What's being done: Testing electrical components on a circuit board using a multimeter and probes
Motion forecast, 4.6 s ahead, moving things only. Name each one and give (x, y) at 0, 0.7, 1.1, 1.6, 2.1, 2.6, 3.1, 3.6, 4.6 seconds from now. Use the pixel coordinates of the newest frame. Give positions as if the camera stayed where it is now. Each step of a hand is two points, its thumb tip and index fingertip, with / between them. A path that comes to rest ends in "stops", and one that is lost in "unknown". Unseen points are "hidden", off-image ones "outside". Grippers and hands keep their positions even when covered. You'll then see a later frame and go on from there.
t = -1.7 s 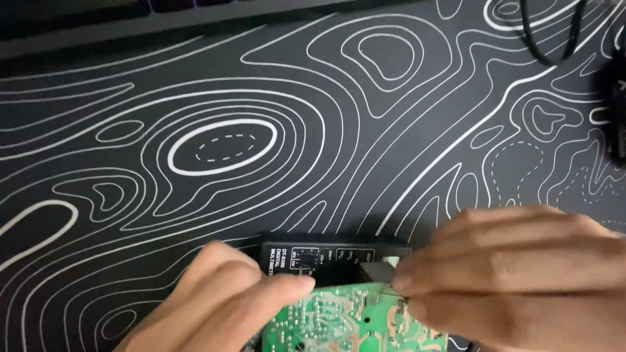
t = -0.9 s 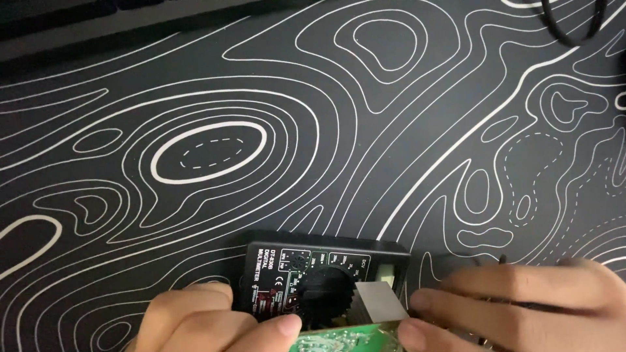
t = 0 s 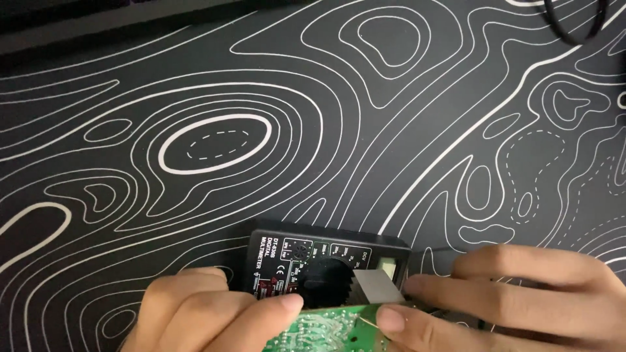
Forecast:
black multimeter probe: (383, 333) (392, 330) (397, 330) (395, 328) (398, 327) (385, 327) (394, 330) (397, 330) (401, 325)
left hand: (290, 338)/(298, 297) outside/(294, 298) outside/(296, 295) (296, 351)/(300, 293) outside/(300, 295) outside/(300, 293) (300, 348)/(298, 299) outside/(297, 299) (281, 341)/(297, 306)
right hand: (398, 341)/(385, 318) (389, 333)/(396, 320) (393, 339)/(396, 316) (384, 344)/(388, 332) (391, 338)/(392, 322) outside/(388, 337) (393, 348)/(393, 315) outside/(398, 337) outside/(399, 342)

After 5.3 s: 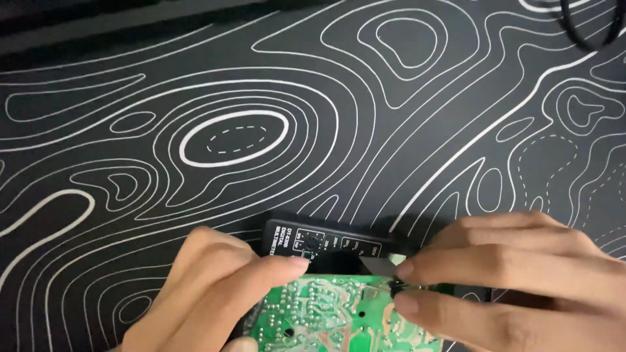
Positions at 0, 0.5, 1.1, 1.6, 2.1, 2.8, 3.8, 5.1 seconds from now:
black multimeter probe: (397, 287) (401, 298) (400, 312) (406, 315) (411, 318) (395, 320) (408, 319) (404, 323)
left hand: (253, 336)/(304, 268) (321, 349)/(311, 277) (308, 338)/(308, 285) (297, 340)/(300, 289) (285, 328)/(304, 296) outside/(305, 296) (283, 335)/(298, 297) (276, 334)/(296, 297)
right hand: (435, 336)/(398, 307) (418, 343)/(396, 317) (406, 344)/(393, 326) unknown

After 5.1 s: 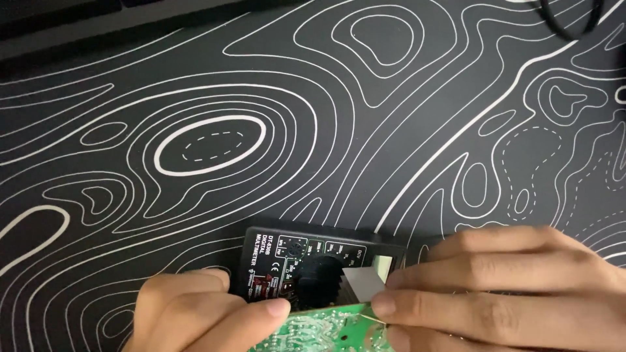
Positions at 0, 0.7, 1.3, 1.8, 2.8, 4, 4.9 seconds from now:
left hand: (260, 340)/(281, 302) outside/(288, 300) outside/(284, 295) outside/(287, 294) outside/(287, 301) outside/(285, 302) outside/(284, 305)

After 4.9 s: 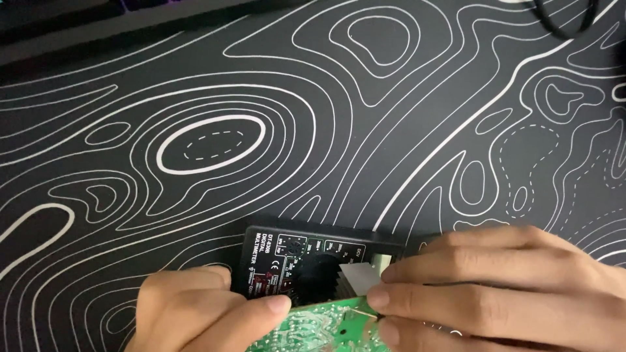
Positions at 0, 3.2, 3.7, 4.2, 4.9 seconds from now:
black multimeter probe: (380, 318) hidden hidden hidden (368, 323)
left hand: (262, 351)/(283, 302) (247, 320)/(293, 318) (247, 324)/(283, 305) (248, 324)/(280, 303) (248, 327)/(278, 302)

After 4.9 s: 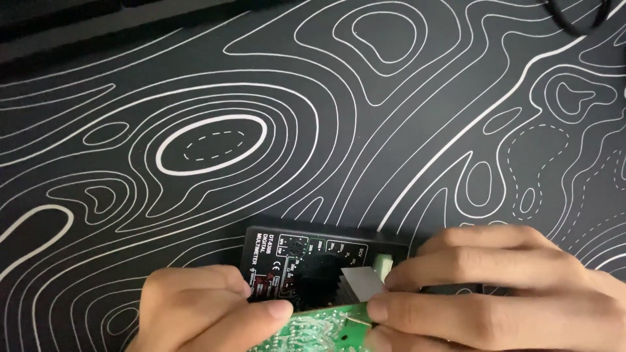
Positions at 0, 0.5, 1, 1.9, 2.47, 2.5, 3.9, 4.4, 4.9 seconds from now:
green circuit board: (321, 331) (325, 329) (350, 330) (346, 328) (333, 329) (333, 328) (329, 327) (335, 327) (335, 332)
black multimeter probe: (375, 325) (385, 322) (431, 271) (418, 292) (389, 318) (389, 318) hidden hidden (394, 327)
left hand: (252, 327)/(283, 301) (259, 334)/(282, 301) (250, 322)/(285, 303) (277, 343)/(290, 295) outside/(285, 296) outside/(285, 296) outside/(285, 295) (271, 337)/(291, 296) (272, 340)/(290, 302)
right hand: (376, 351)/(375, 333) (386, 347)/(388, 326) (459, 293)/(430, 278) (461, 296)/(430, 288) outside/(396, 337) outside/(395, 334) unknown

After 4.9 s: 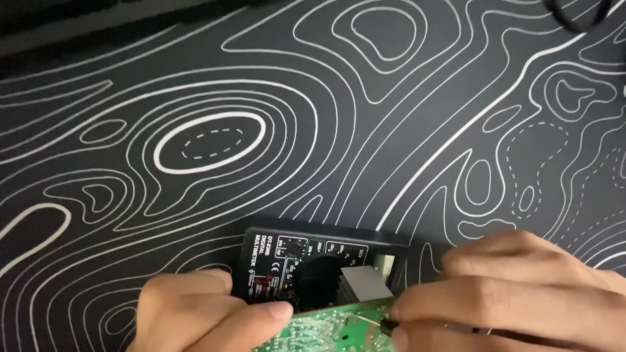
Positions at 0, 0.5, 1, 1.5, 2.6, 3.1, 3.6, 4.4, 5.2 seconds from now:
green circuit board: (331, 331) (326, 329) (328, 331) (343, 327) (332, 328) (333, 326) (334, 326) (330, 330) (328, 346)
black multimeter probe: (389, 327) (379, 323) (390, 322) (470, 242) (391, 312) (393, 315) (392, 318) (375, 347) outside
left hand: (267, 339)/(285, 302) outside/(283, 294) outside/(284, 293) outside/(280, 294) outside/(282, 282) outside/(285, 280) outside/(285, 280) (233, 347)/(279, 267) (226, 347)/(279, 273)
right hand: (430, 341)/(391, 322) outside/(391, 328) (447, 328)/(401, 309) (506, 221)/(459, 220) (401, 320)/(401, 319) (402, 323)/(402, 324) (392, 324)/(389, 330) outside outside

